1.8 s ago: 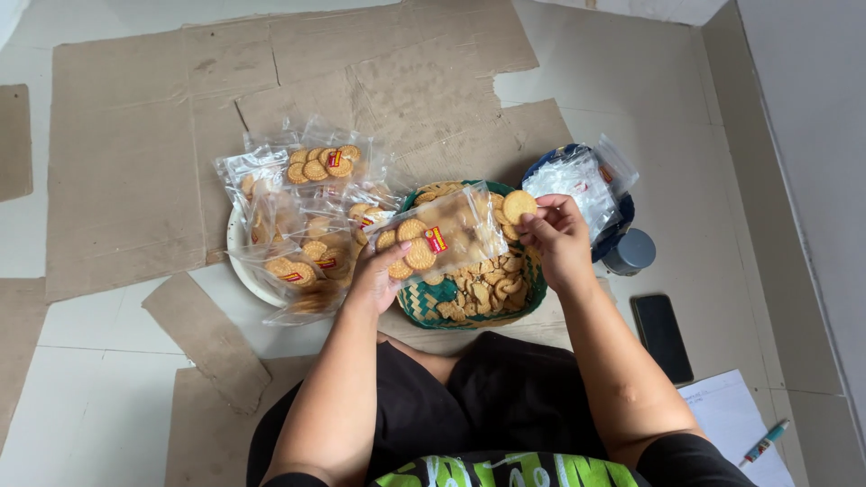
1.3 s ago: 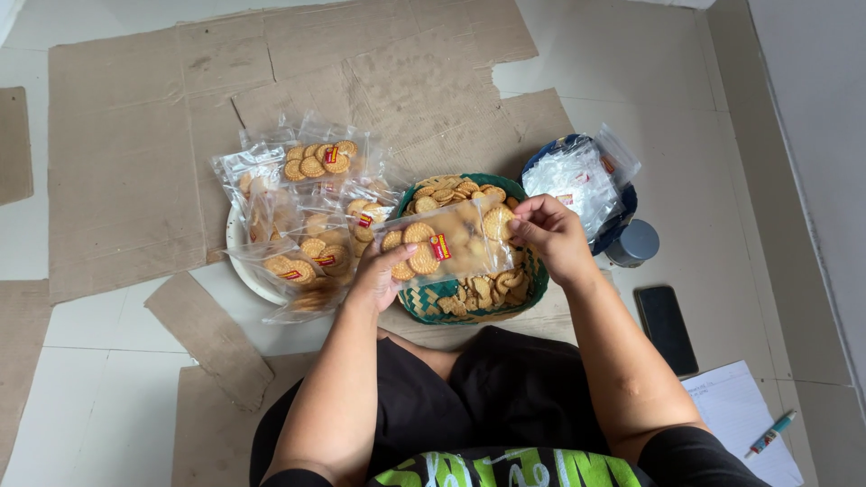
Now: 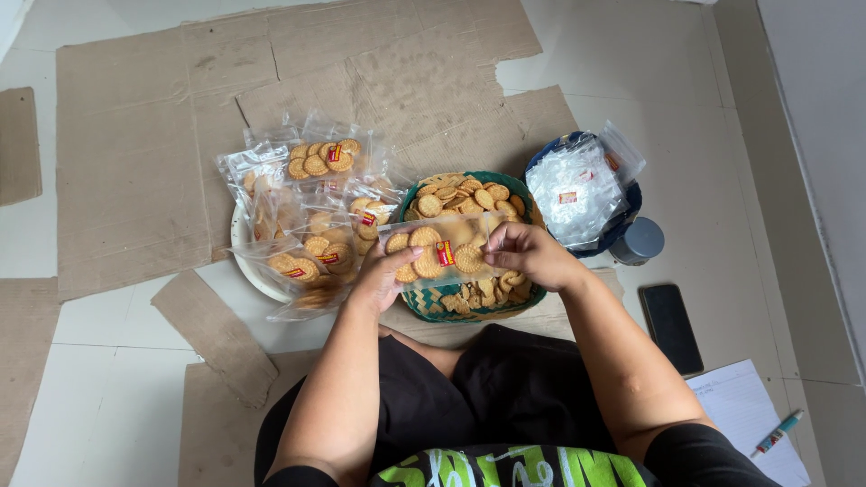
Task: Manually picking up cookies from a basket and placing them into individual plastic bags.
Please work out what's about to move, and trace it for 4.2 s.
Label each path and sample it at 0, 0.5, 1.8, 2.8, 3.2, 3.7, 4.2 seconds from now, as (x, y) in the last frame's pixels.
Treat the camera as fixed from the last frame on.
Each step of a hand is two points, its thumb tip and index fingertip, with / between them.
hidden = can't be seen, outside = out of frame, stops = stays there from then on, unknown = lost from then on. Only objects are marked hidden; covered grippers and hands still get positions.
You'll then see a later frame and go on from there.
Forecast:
clear plastic cookie bag with red label: (444, 250) (446, 248) (436, 220) (441, 228) (444, 236) (442, 234) (445, 243)
round golden cookie: (470, 258) (464, 244) (428, 218) (435, 227) (440, 235) (436, 232) (446, 239)
round golden cookie: hidden hidden hidden (523, 196) (501, 216) (486, 228) (476, 251)
left hand: (420, 254)/(412, 230) (428, 253)/(420, 228) (408, 236)/(400, 234) (416, 242)/(402, 233) (420, 245)/(407, 234) (415, 245)/(402, 233) (431, 250)/(418, 234)
right hand: (486, 261)/(485, 248) (490, 257)/(482, 242) (501, 255)/(494, 225) (533, 194)/(545, 193) (502, 210)/(512, 208) (494, 220)/(496, 212) (474, 257)/(472, 231)

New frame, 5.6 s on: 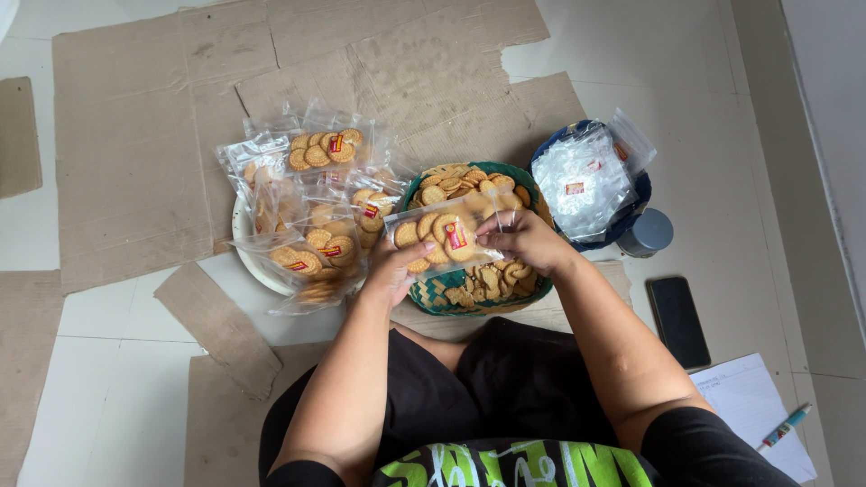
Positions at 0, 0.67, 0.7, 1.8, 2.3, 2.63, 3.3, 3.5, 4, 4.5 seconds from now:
clear plastic cookie bag with red label: (451, 234) (419, 207) (419, 207) (436, 225) (440, 227) (445, 237) (466, 260) (467, 280) (465, 276) (478, 298)
round golden cookie: (460, 243) (423, 213) (423, 212) (441, 234) (446, 237) (452, 246) hidden hidden hidden hidden
round golden cookie: hidden hidden hidden (515, 192) (503, 209) (489, 237) (488, 232) (476, 254) (460, 256) hidden
left hand: (433, 244)/(419, 222) (390, 217)/(387, 215) (389, 217)/(386, 215) (412, 232)/(404, 223) (417, 238)/(404, 224) (424, 240)/(412, 222) (399, 225)/(452, 246) (457, 272)/(467, 263) (466, 264)/(464, 250) (482, 262)/(478, 261)
right hand: (482, 242)/(480, 231) (500, 244)/(502, 242) (499, 246)/(503, 245) (525, 188)/(531, 179) (506, 212)/(509, 198) (505, 231)/(503, 223) (500, 245)/(499, 222) (490, 262)/(488, 243) (474, 246)/(495, 197) (477, 253)/(483, 252)

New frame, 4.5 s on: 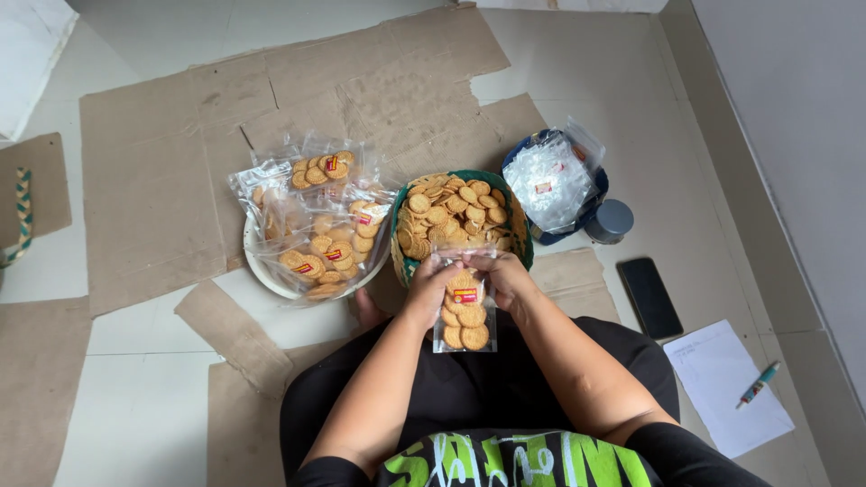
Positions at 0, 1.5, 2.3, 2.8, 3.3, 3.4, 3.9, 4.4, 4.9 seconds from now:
clear plastic cookie bag with red label: (464, 300) (480, 334) (486, 341) (487, 344) (484, 334) (484, 338) (472, 339) (485, 266) (298, 155)
left hand: (464, 264)/(461, 264) (463, 286)/(463, 284) (462, 290)/(459, 290) (470, 296)/(467, 295) (457, 288)/(455, 291) (463, 290)/(461, 292) (458, 289)/(459, 290) (440, 262)/(442, 259) (470, 281)/(469, 269)
right hand: (461, 258)/(467, 257) (478, 279)/(481, 285) (484, 280)/(489, 289) (475, 294)/(478, 294) (488, 280)/(491, 288) (481, 285)/(486, 293) (484, 285)/(490, 285) (502, 226)/(511, 229) (363, 162)/(370, 144)

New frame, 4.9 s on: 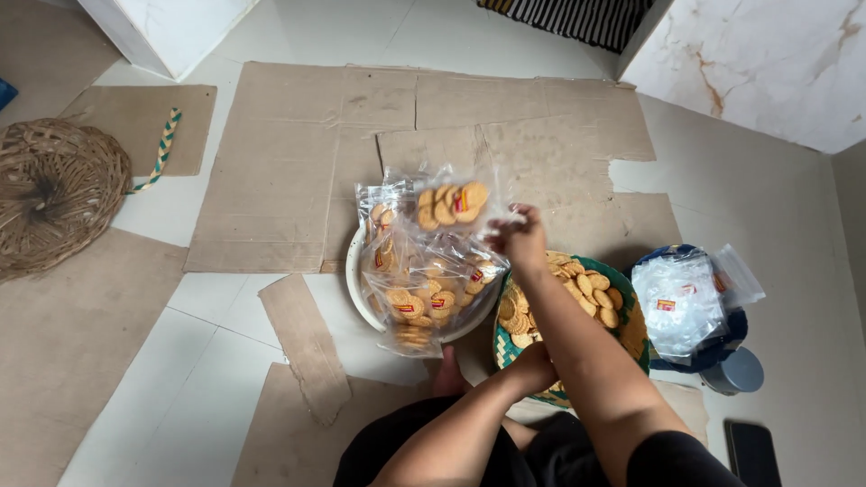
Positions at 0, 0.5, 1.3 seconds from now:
clear plastic cookie bag with red label: (456, 203) (447, 235) (447, 235)
left hand: (577, 370)/(576, 355) (576, 378)/(576, 365) outside
right hand: (507, 224)/(518, 209) (594, 285)/(596, 276) (639, 339)/(653, 318)

